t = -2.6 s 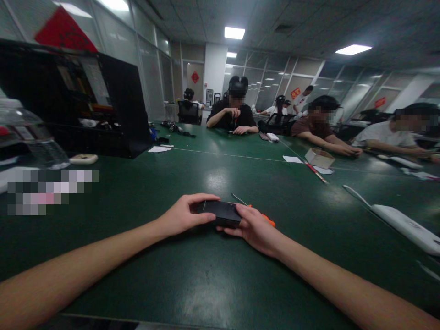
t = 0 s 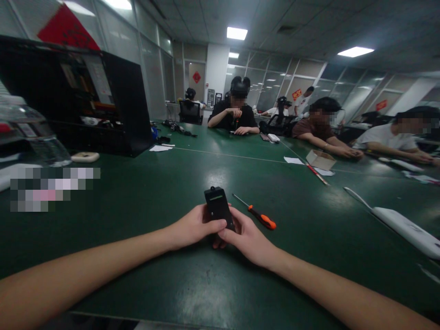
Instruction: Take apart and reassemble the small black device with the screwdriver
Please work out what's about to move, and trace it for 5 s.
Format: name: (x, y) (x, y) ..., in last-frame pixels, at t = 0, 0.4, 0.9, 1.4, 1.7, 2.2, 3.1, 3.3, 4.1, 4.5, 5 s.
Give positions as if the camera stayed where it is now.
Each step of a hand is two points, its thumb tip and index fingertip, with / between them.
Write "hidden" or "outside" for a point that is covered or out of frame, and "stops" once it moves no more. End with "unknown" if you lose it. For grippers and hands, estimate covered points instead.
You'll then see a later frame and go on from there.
small black device body: (219, 210) (217, 205) (216, 198) (209, 192) stops
black device cover plate: (220, 209) (218, 204) (217, 197) (210, 191) stops
orange and black screwdriver: (258, 215) (258, 215) (258, 215) (251, 195) (244, 176) (234, 184) (224, 194) (230, 189) (228, 187) (243, 184) (230, 185)
left hand: (229, 223)/(233, 212) (226, 222)/(230, 203) (226, 217)/(227, 208) (219, 207)/(219, 203) (216, 204)/(218, 201) (215, 204)/(217, 203) (214, 205)/(213, 205) (214, 205)/(213, 204) (213, 203)/(213, 206) (210, 199)/(216, 202) (211, 200)/(218, 202)
right hand: (217, 230)/(214, 209) (220, 223)/(213, 210) (225, 217)/(217, 212) unknown

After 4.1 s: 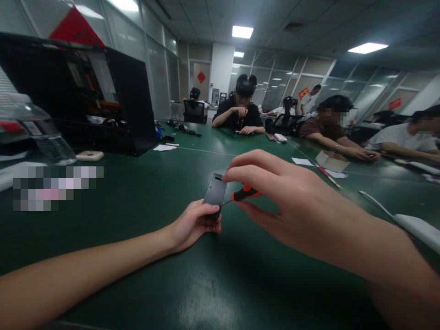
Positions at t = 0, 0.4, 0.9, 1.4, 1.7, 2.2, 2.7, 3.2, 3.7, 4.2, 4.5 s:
orange and black screwdriver: (242, 194) (257, 189) (241, 190) (240, 190) (241, 196) (257, 203) (241, 227) (238, 223) (239, 220) stops
right hand: (247, 197)/(222, 185) (255, 190)/(246, 188) (244, 188)/(233, 186) (240, 191)/(231, 190) (238, 197)/(231, 194) (242, 192)/(240, 191) (231, 208)/(227, 213) (228, 207)/(228, 211) (230, 202)/(232, 207) (232, 205)/(227, 206) (230, 204)/(227, 207)

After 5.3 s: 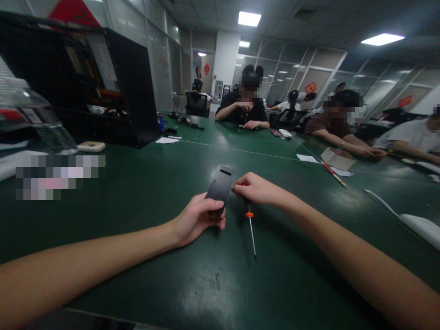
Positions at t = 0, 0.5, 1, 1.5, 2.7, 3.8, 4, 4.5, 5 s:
orange and black screwdriver: (249, 212) (253, 207) (271, 159) (258, 169) (253, 178) (257, 174) (260, 170) (254, 169) (255, 177)
left hand: (224, 203)/(223, 207) (218, 196)/(228, 194) (224, 202)/(228, 198) (225, 205)/(228, 200) (226, 203)/(226, 200) (226, 205)/(223, 205) (228, 207)/(224, 207) (227, 206)/(223, 207) (223, 192)/(226, 199)
right hand: (233, 192)/(238, 199) (232, 184)/(241, 194) (267, 154)/(275, 144) (259, 166)/(257, 163) (260, 180)/(245, 180) (258, 181)/(245, 166) (260, 174)/(249, 162) (261, 174)/(247, 167) (260, 179)/(249, 178)

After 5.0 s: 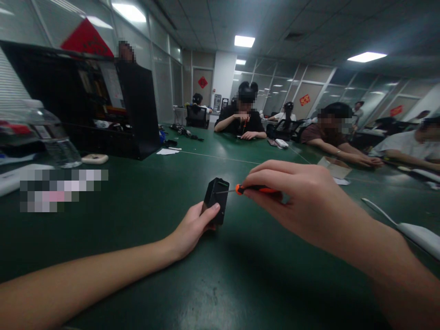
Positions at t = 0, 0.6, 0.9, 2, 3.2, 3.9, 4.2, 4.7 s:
small black device body: (214, 202) (218, 217) (217, 218) (222, 232) (221, 237) (228, 240) stops
black device cover plate: (218, 202) (222, 214) (221, 215) (223, 226) (224, 233) (231, 236) stops
orange and black screwdriver: hidden hidden hidden (284, 224) (251, 230) (261, 231) (257, 225) (265, 250)
left hand: (220, 203)/(223, 210) (223, 224)/(219, 201) (221, 225)/(218, 203) (227, 231)/(230, 222) (211, 245)/(223, 222) (220, 242)/(228, 223) stops
right hand: (251, 192)/(242, 190) (260, 209)/(243, 209) (258, 216)/(241, 217) (276, 221)/(274, 231) (251, 231)/(240, 223) (256, 232)/(243, 222) (262, 225)/(251, 222) (262, 221)/(251, 221)

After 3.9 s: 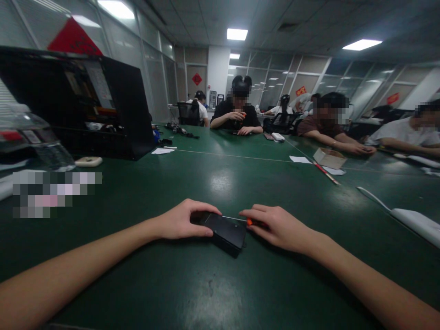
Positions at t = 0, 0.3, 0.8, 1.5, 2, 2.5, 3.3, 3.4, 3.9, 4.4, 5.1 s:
small black device body: (222, 234) (221, 232) (223, 232) (220, 225) (218, 220) (223, 227) (225, 227) (225, 227) (224, 231) (226, 231) (224, 228)
black device cover plate: (225, 229) (223, 228) (226, 229) (223, 221) (249, 201) (239, 215) (226, 223) (226, 223) (226, 229) (227, 232) (224, 229)
orange and black screwdriver: (250, 222) (247, 216) (252, 239) stops
left hand: (213, 236)/(222, 217) (214, 234)/(222, 216) (216, 234)/(224, 217) (223, 236)/(225, 210) (219, 230)/(217, 209) (221, 233)/(226, 215) (221, 233)/(225, 214) (221, 233)/(225, 214) (218, 232)/(226, 213) (217, 236)/(230, 203) (210, 201)/(221, 203)
right hand: (250, 225)/(238, 216) (256, 217)/(245, 215) (255, 214)/(245, 214) (236, 236)/(226, 211) (256, 197)/(241, 211) (243, 216)/(232, 208) (231, 238)/(222, 220) (231, 237)/(220, 219) (229, 246)/(221, 215) (239, 228)/(233, 217) (236, 234)/(230, 216)

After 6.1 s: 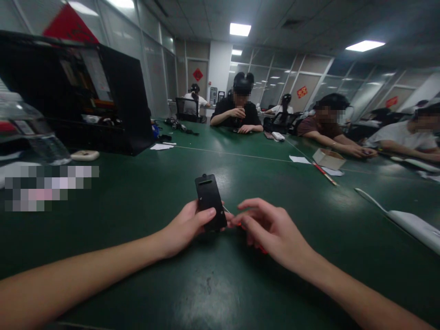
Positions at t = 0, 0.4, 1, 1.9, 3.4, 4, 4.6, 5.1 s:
small black device body: (210, 204) (205, 195) (206, 195) (203, 194) (208, 196) (212, 200) stops
black device cover plate: (210, 203) (206, 194) (207, 194) (205, 194) (211, 196) (213, 200) stops
orange and black screwdriver: (246, 228) (246, 228) (266, 215) (255, 217) (266, 216) (265, 222) stops
left hand: (218, 209)/(224, 206) (215, 205)/(215, 199) (220, 213)/(215, 201) (218, 208)/(211, 201) (220, 214)/(219, 209) (222, 222)/(221, 217) stops
right hand: (240, 215)/(235, 210) (248, 220)/(253, 231) (274, 217)/(272, 207) (265, 228)/(254, 223) (267, 223)/(268, 198) (269, 230)/(267, 218) (271, 232)/(270, 225) (269, 229)/(266, 216)

